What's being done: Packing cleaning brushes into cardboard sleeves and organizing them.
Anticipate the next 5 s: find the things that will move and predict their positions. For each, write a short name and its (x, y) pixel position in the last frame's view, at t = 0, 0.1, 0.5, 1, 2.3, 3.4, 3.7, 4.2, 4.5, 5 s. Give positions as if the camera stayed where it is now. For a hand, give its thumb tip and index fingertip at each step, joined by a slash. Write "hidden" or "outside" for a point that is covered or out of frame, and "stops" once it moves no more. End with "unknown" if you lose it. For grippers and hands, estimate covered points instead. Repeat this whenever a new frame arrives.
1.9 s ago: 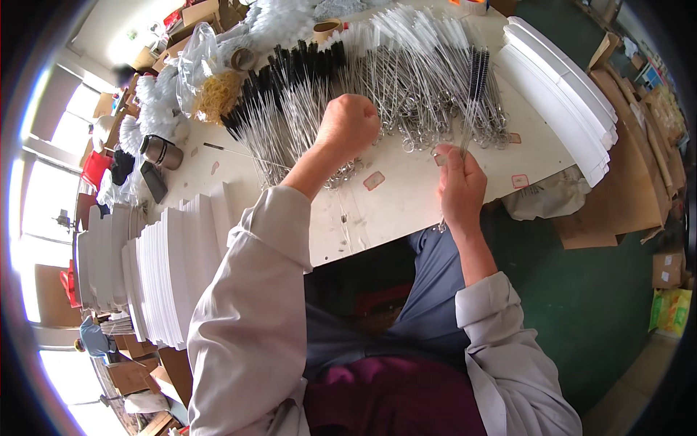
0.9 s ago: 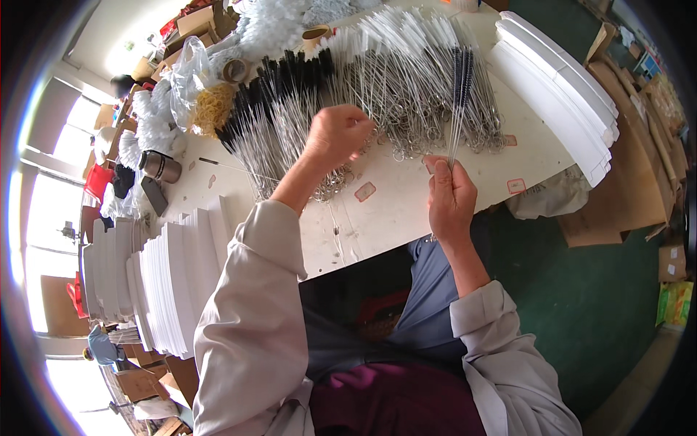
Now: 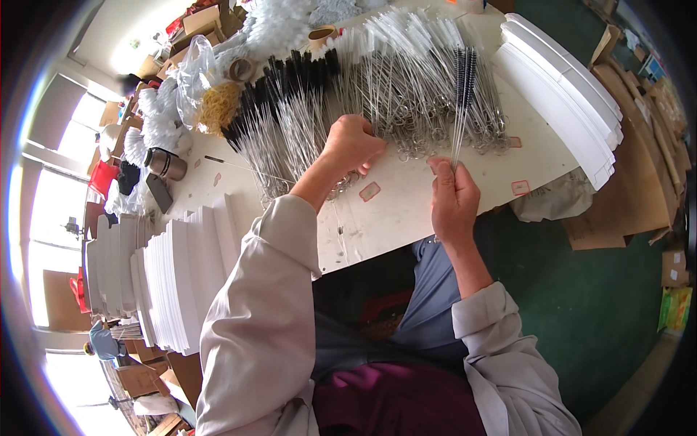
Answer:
bunch of black-bristled wire brushes: (457, 140) (458, 139) (457, 138) (459, 138) (443, 124) (405, 102) (416, 97) (420, 87) (370, 85) (364, 85)
bunch of white-bristled wire brushes: (348, 89) (347, 87) (343, 83) (346, 87) (340, 148) (308, 147) (295, 101) (309, 88) (315, 86) (322, 83)
left hand: (379, 146)/(369, 148) (377, 143)/(371, 144) (372, 145)/(365, 144) (366, 139)/(367, 142) (317, 202)/(322, 197) (276, 174)/(285, 178) (199, 93)/(222, 87) (209, 71)/(230, 73) (218, 60)/(242, 56) (216, 52)/(236, 47)
right hand: (442, 164)/(429, 166) (443, 163)/(429, 165) (442, 165)/(429, 166) (442, 165)/(430, 166) (435, 139)/(419, 148) (381, 115)/(391, 126) (400, 118)/(404, 128) (395, 115)/(404, 119) (353, 113)/(369, 105) (370, 115)/(379, 120)

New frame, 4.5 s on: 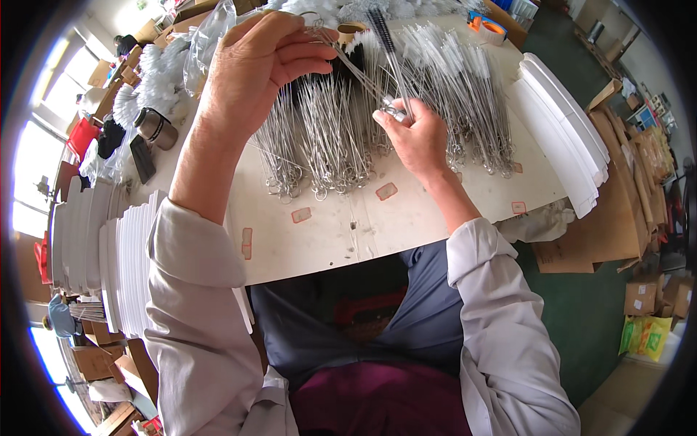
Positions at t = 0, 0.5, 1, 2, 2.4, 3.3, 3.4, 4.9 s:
bunch of black-bristled wire brushes: (403, 89) (397, 88) (398, 86) (425, 89) (430, 88) (442, 80) (457, 69) (451, 30)
bunch of white-bristled wire brushes: (362, 76) (366, 75) (374, 68) (400, 73) (401, 71) (406, 65) (415, 58) (416, 52)
left hand: (284, 17)/(310, 23) (274, 11)/(294, 14) outside outside/(385, 5) outside outside outside (408, 119)/(401, 122)
right hand: (381, 112)/(395, 108) (396, 118)/(403, 124) (398, 120)/(408, 130) (403, 105)/(409, 118) (409, 107)/(410, 111) (421, 101)/(420, 99) (429, 86)/(426, 85) (424, 37)/(434, 60)

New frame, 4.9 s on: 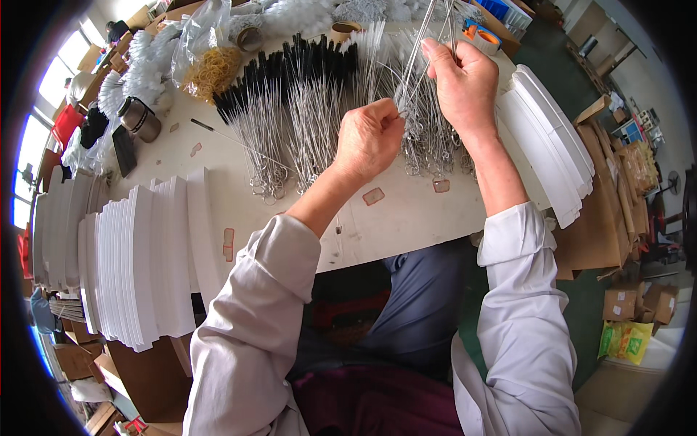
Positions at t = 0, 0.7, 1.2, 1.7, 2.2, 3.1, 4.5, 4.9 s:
bunch of black-bristled wire brushes: (452, 38) (429, 59) (450, 40) (454, 23) (484, 8) (352, 141) (388, 214) (392, 221)
bunch of white-bristled wire brushes: (414, 57) (410, 48) (417, 57) (424, 49) (433, 42) (385, 161) (371, 234) (373, 238)
left hand: (398, 124)/(391, 127) (409, 98)/(401, 102) (403, 117)/(394, 118) (407, 113)/(399, 115) (408, 110)/(400, 113) (334, 150)/(370, 185) (340, 285)/(354, 282) (342, 296)/(352, 290)
right hand: (424, 43)/(431, 67) (404, 65)/(421, 85) (424, 43)/(434, 68) (423, 29)/(439, 53) outside/(461, 9) (402, 142)/(404, 129) (368, 238)/(364, 251) (369, 240)/(367, 252)

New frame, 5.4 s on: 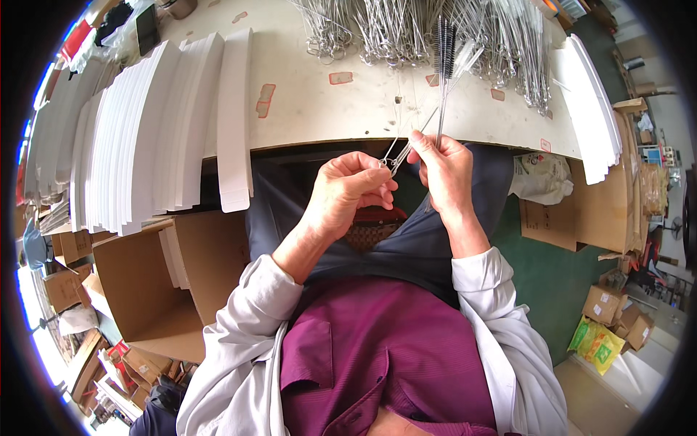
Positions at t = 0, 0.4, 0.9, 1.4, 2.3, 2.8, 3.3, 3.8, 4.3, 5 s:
bunch of black-bristled wire brushes: (442, 109) (444, 110) (456, 107) (441, 105) (432, 109) (438, 108) (367, 122) (365, 137) (365, 159) (364, 167)
bunch of white-bristled wire brushes: (427, 120) (427, 115) (436, 116) (421, 116) (422, 123) (397, 140) (370, 174) (350, 161) (350, 167) (359, 169)
left hand: (384, 169)/(381, 173) (381, 168)/(378, 174) (368, 164)/(370, 173) (377, 172)/(378, 179) (362, 172)/(355, 185) (315, 148)/(308, 166) (294, 135)/(290, 150) (270, 122)/(268, 135) (273, 122)/(273, 136) (279, 143)/(284, 155)
right hand: (415, 131)/(414, 150) (415, 138)/(412, 151) (429, 132)/(424, 143) (418, 126)/(414, 140) (410, 128)/(400, 145) (446, 135)/(433, 148) (407, 148)/(399, 166) (393, 166)/(385, 184) (401, 183)/(392, 193) (401, 194)/(400, 192)

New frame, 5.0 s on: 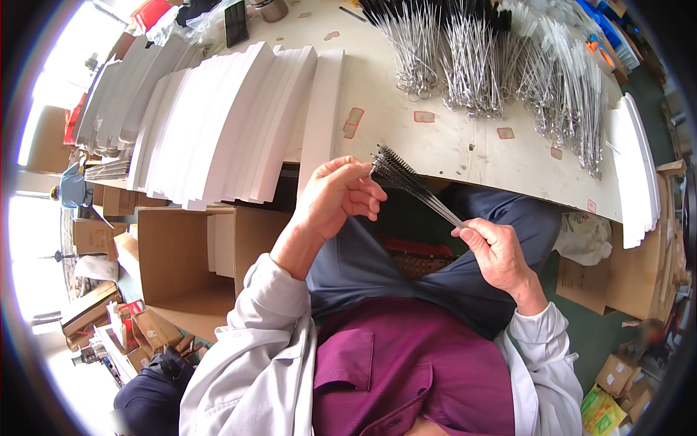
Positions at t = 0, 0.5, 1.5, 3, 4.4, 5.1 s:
bunch of black-bristled wire brushes: (433, 202) (453, 193) (416, 250) hidden (452, 232) hidden
bunch of white-bristled wire brushes: (428, 203) (446, 195) (410, 248) hidden (454, 234) hidden
long white cardboard sleeve: (321, 122) (321, 122) (293, 104) (337, 148) (373, 250) (370, 257)
left hand: (364, 164)/(366, 176) (332, 170)/(303, 166) (334, 142)/(342, 112) (391, 173)/(403, 161) (402, 249)/(392, 235) (404, 259)/(388, 243)
right hand: (461, 232)/(460, 231) (475, 223)/(466, 234) (447, 273)/(444, 299) (413, 226)/(436, 185) (469, 209)/(478, 209) (436, 227)/(441, 225)

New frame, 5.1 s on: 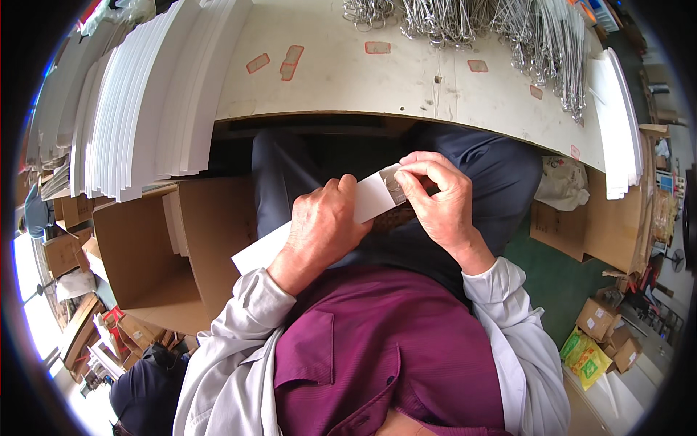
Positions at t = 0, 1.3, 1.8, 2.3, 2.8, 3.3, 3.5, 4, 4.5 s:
long white cardboard sleeve: (325, 218) (342, 222) (342, 225) (340, 226) (337, 223) (335, 228) (336, 228) (334, 227) (334, 218)
left hand: (366, 213)/(346, 197) (390, 224)/(366, 180) (392, 225)/(374, 177) (385, 216)/(375, 183) (379, 210)/(360, 176) (374, 221)/(361, 188) (376, 221)/(363, 189) (372, 215)/(356, 183) (348, 226)/(335, 198)
right hand: (400, 174)/(405, 171) (403, 197)/(392, 183) (393, 209)/(380, 209) (386, 202)/(385, 193) (371, 196)/(370, 190) (380, 188)/(380, 196) (381, 188)/(382, 198) (365, 209)/(367, 178) (386, 170)/(382, 143)

